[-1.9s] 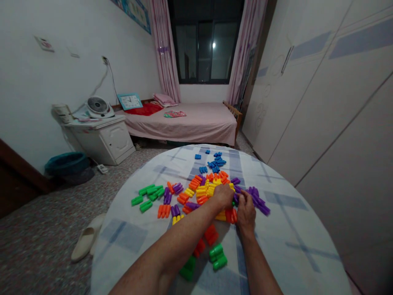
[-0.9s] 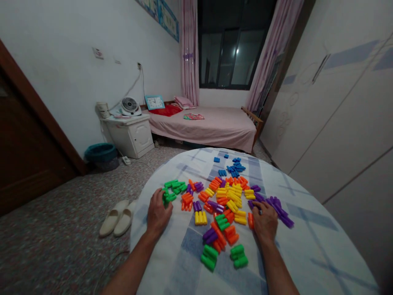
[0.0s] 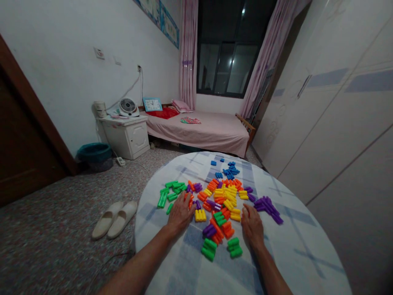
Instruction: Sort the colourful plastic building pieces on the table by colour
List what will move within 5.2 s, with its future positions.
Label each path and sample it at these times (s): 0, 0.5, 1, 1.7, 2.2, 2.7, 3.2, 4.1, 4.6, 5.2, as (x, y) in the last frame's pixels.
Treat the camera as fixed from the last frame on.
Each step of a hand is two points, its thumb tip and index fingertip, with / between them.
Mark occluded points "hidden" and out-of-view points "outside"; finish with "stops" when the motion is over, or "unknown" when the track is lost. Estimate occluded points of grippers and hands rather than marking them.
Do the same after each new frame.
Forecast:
small purple tube piece: (219, 185) (219, 185) (219, 185) (219, 185) (219, 185) (219, 185) (217, 182) (265, 201) hidden hidden
purple three-tube piece: (198, 188) (198, 188) (205, 186) (205, 183) (205, 183) (205, 183) (205, 183) (205, 183) (204, 185) (207, 184)
left hand: (194, 204)/(191, 193) (202, 195)/(195, 186) (201, 183)/(202, 180) (199, 182)/(202, 181) stops
right hand: (244, 210)/(242, 205) (246, 210)/(244, 205) (241, 211)/(239, 206) (252, 195)/(249, 186) (262, 200)/(258, 197) (222, 187)/(215, 177) (217, 184)/(213, 180) (267, 194)/(270, 190) (203, 191)/(202, 181) (207, 188)/(207, 183)

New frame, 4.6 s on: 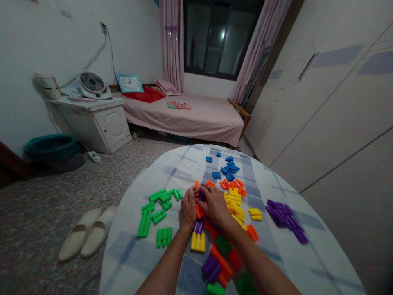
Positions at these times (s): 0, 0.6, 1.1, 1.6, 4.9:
purple three-tube piece: (201, 194) (205, 192) (206, 195) (264, 199) (274, 226)
right hand: (200, 202)/(199, 188) (205, 196)/(205, 190) (211, 202)/(207, 195) (257, 200)/(259, 196) (279, 235)/(280, 219)

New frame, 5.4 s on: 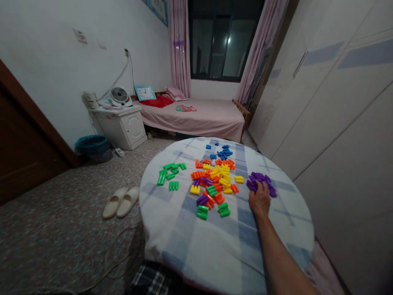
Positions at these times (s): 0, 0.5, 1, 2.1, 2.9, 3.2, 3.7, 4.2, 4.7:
green three-tube piece: (174, 186) (174, 186) (174, 186) (174, 186) (174, 185) (185, 182) stops
long purple tube piece: (202, 200) (202, 200) (202, 200) (202, 200) (202, 200) (196, 202) (192, 201) stops
right hand: (254, 190)/(257, 181) (248, 190)/(247, 179) (251, 181)/(249, 175) (240, 182)/(237, 178) (220, 212)/(223, 196) (221, 208)/(223, 194) (222, 208)/(224, 196) (221, 207)/(224, 195) (207, 191)/(203, 184)

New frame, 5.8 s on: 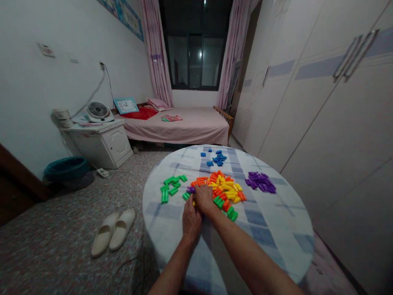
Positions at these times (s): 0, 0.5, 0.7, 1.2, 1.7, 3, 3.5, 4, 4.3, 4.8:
green three-tube piece: (186, 196) (186, 196) (186, 196) (186, 196) (186, 196) (186, 196) (186, 196) (186, 196) (186, 196) (196, 193)
purple building piece: (192, 190) (202, 181) (226, 180) (246, 181) (246, 181) hidden hidden hidden hidden hidden
long purple tube piece: (203, 214) (203, 214) (203, 214) (203, 214) (197, 211) (247, 182) (247, 182) (247, 182) (247, 182) hidden
left hand: (197, 206)/(193, 194) (196, 207)/(194, 195) (197, 207)/(195, 195) (192, 206)/(193, 196) (191, 203)/(192, 196) (196, 204)/(198, 198) (196, 204)/(199, 199) (198, 207)/(199, 201) (198, 208)/(201, 202) (198, 195)/(196, 189)
right hand: (196, 192)/(196, 191) (205, 187)/(205, 184) (229, 184)/(228, 182) (216, 207)/(211, 203) (200, 214)/(197, 209) (215, 201)/(215, 191) (229, 196)/(227, 191) (232, 196)/(231, 190) (232, 195)/(231, 191) (232, 188)/(233, 182)

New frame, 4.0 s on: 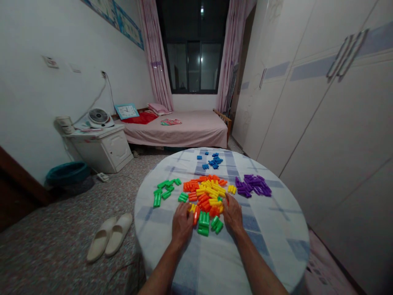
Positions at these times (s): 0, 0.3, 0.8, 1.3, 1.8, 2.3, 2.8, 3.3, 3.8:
green three-tube piece: (183, 197) (183, 197) (189, 197) (192, 195) hidden hidden hidden (194, 197) hidden
orange tube piece: hidden hidden (187, 186) (192, 180) (191, 184) (197, 186) (197, 186) (191, 180) hidden
left hand: (189, 211)/(192, 204) (190, 212)/(193, 206) (191, 198)/(190, 192) (189, 181)/(190, 178) (195, 184)/(194, 179) (199, 193)/(199, 180) (199, 192)/(200, 180) (193, 183)/(194, 181) (200, 191)/(200, 182)
right hand: (225, 199)/(225, 194) (225, 199)/(224, 194) (225, 192)/(227, 185) stops

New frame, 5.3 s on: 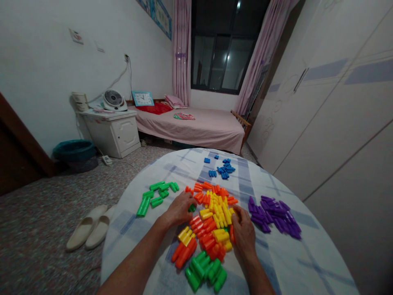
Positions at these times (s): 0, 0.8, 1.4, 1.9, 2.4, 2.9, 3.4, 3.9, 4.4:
green three-tube piece: (192, 208) (175, 204) (162, 201) stops
left hand: (190, 213)/(198, 209) (166, 185)/(161, 183) (193, 200)/(198, 191) (188, 194)/(191, 184) (194, 201)/(198, 190) (201, 209)/(206, 196) (194, 200)/(195, 194) (196, 203)/(197, 199) (195, 202)/(197, 199)

